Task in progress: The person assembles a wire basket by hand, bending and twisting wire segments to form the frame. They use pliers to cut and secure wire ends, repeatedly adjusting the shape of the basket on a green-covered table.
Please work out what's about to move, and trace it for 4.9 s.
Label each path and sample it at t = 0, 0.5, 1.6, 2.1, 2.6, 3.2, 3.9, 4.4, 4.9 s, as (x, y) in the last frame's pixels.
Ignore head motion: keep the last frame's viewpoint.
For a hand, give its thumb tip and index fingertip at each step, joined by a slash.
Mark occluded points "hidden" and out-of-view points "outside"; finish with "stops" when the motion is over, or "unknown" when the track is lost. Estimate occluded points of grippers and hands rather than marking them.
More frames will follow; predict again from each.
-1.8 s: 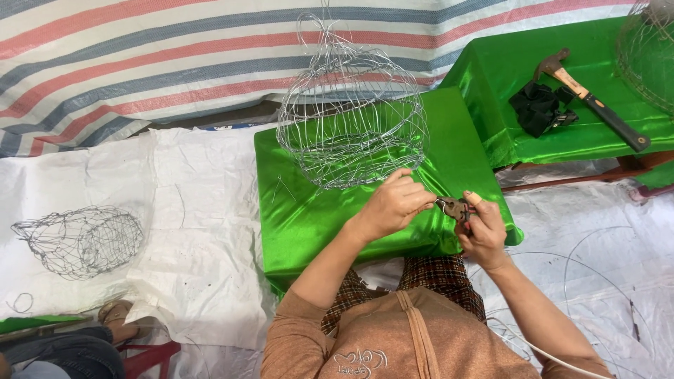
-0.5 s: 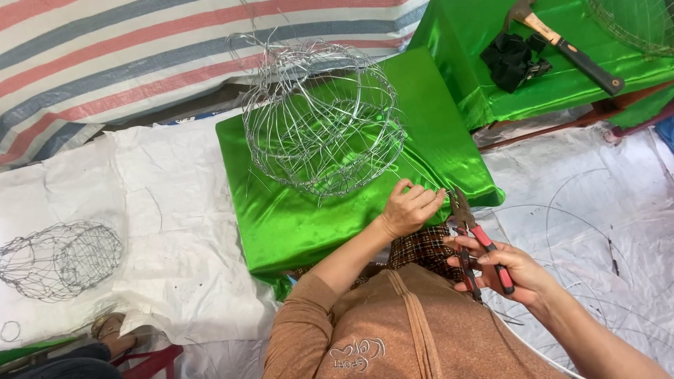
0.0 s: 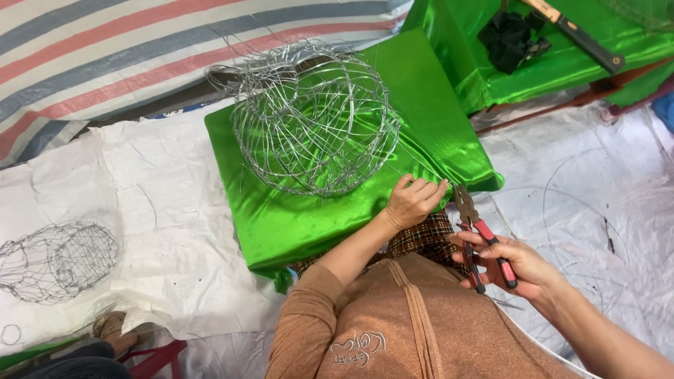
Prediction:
silver wire basket frame: (314, 119) (316, 118) (312, 117) (291, 127) (289, 130) (287, 131) (282, 133) stops
pliers with red and black handles: (476, 232) (476, 229) (469, 224) (450, 227) (435, 218) stops
left hand: (443, 190)/(442, 187) (442, 191)/(443, 188) (440, 198)/(440, 194) (414, 217)/(412, 204) (399, 218)/(397, 201) (401, 214)/(399, 195) (399, 221)/(403, 217) (400, 221)/(404, 216) (399, 217)/(404, 212)
right hand: (482, 258)/(456, 236) (481, 244)/(461, 232) (470, 255)/(460, 239) (452, 256)/(457, 248) (434, 227)/(442, 228) (430, 239)/(434, 236) (435, 241)/(440, 244) (438, 239)/(442, 244) (437, 234)/(442, 239)

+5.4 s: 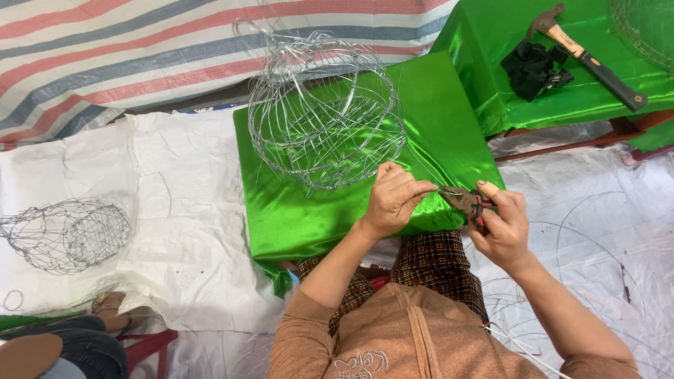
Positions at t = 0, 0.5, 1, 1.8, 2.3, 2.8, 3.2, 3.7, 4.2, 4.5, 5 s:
silver wire basket frame: (325, 111) (326, 111) (326, 115) (327, 117) (327, 117) (345, 122) (339, 116) (336, 114) (334, 115) (331, 115) (320, 102)
pliers with red and black handles: (470, 204) (471, 208) (481, 208) (484, 209) (490, 211) (442, 146) (434, 147) stops
left hand: (427, 194)/(434, 188) (430, 201)/(435, 193) (429, 206)/(435, 201) (425, 212)/(431, 211) (433, 213)/(435, 210) (369, 194)/(370, 185) (363, 186)/(362, 177) (364, 177)/(367, 170) (366, 192)/(366, 185) (366, 201)/(361, 188) (363, 176)/(366, 167)
right hand: (473, 210)/(473, 208) (479, 208)/(485, 213) (491, 205)/(497, 203) (496, 207)/(512, 210) (499, 214)/(503, 206) (441, 165)/(449, 159) (431, 164)/(440, 154) (388, 177)/(385, 170) (375, 183)/(377, 171) (374, 184)/(377, 175) (351, 165)/(358, 152)

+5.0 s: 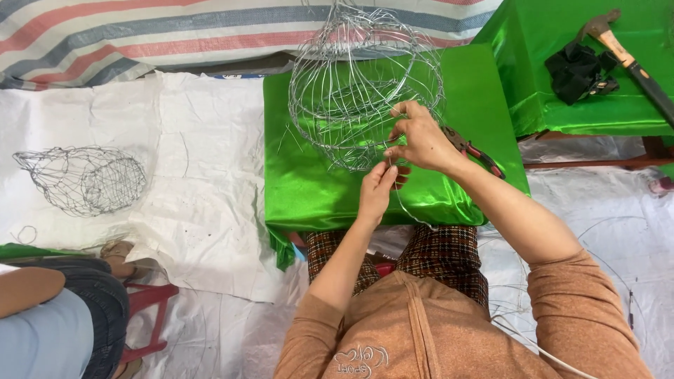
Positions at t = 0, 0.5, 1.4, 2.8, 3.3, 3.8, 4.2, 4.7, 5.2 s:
silver wire basket frame: (364, 86) (374, 74) (381, 67) (380, 62) (380, 62) (380, 63) stops
left hand: (396, 168)/(400, 159) (402, 156)/(409, 157) (404, 145)/(389, 138) (401, 133)/(392, 132) stops
right hand: (386, 155)/(394, 143) (395, 130)/(403, 122) (400, 110)/(410, 101) (400, 55)/(413, 43) (380, 52)/(391, 24) (385, 59)/(402, 32) (390, 57)/(404, 34) (389, 58)/(403, 34) (423, 101)/(425, 97)

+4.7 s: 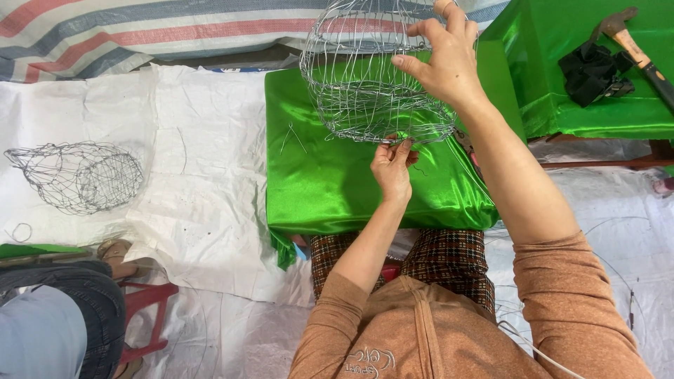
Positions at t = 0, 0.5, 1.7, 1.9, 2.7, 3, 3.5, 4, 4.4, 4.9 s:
silver wire basket frame: (385, 65) (388, 67) (389, 64) (385, 62) (386, 61) (386, 62) (388, 65) (386, 58) (393, 40) (399, 34)
left hand: (408, 140)/(398, 136) (405, 142)/(393, 136) (404, 142)/(396, 139) (398, 140)/(390, 136) (398, 139)/(385, 134) (398, 143)/(387, 134) (401, 146)/(389, 131) (398, 145)/(383, 133) (404, 131)/(397, 127) (411, 130)/(414, 127)
right hand: (394, 61)/(409, 37) (429, 107)/(431, 103) (399, 110)/(402, 93) (396, 110)/(403, 85) (402, 100)/(405, 79) (403, 101)/(406, 81) (408, 144)/(409, 134) (397, 135)/(404, 129) (406, 92)/(410, 102) (414, 95)/(413, 94)

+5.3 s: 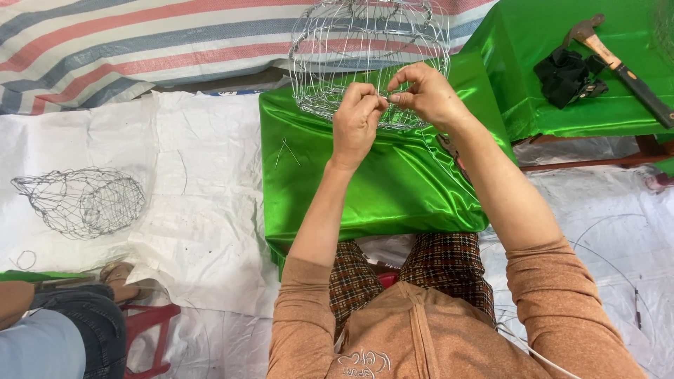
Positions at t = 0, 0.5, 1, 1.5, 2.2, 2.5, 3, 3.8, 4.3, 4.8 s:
silver wire basket frame: (370, 61) (369, 63) (367, 66) (373, 78) (371, 93) (363, 101) (360, 109) (360, 125) (354, 127) (354, 129)
left hand: (380, 102)/(381, 109) (378, 103)/(377, 105) (384, 105)/(382, 105) (405, 154)/(395, 160) (404, 181)/(393, 181) (402, 181)/(390, 185) (401, 185)/(392, 180) (385, 201)/(395, 199) (394, 196)/(397, 199) (398, 200)/(403, 201)
right hand: (391, 97)/(390, 90) (402, 90)/(393, 85) (405, 97)/(396, 89) (411, 142)/(413, 144) (409, 155)/(412, 153) (399, 166)/(406, 150) (402, 167)/(406, 154) (400, 175)/(401, 164) (395, 179)/(396, 168) (392, 181)/(394, 173)

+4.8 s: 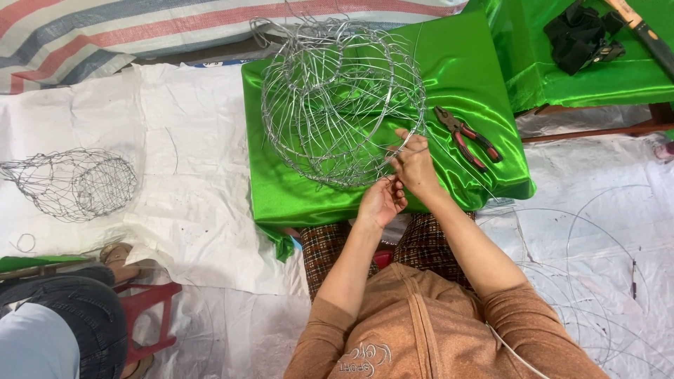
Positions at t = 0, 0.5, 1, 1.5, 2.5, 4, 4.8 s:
silver wire basket frame: (343, 102) (352, 103) (354, 92) (362, 84) (350, 90) (355, 94) (361, 89)
left hand: (392, 178)/(397, 178) (391, 180)/(389, 176) (381, 175)/(375, 164) (373, 170)/(372, 161) (379, 182)/(367, 172) (392, 176)/(388, 175) (396, 174)/(400, 160)
right hand: (385, 158)/(387, 150) (383, 162)/(383, 162) (377, 156)/(378, 155) (372, 151)/(372, 150) (371, 158)/(375, 156) (385, 163)/(382, 164) (416, 170)/(414, 167)

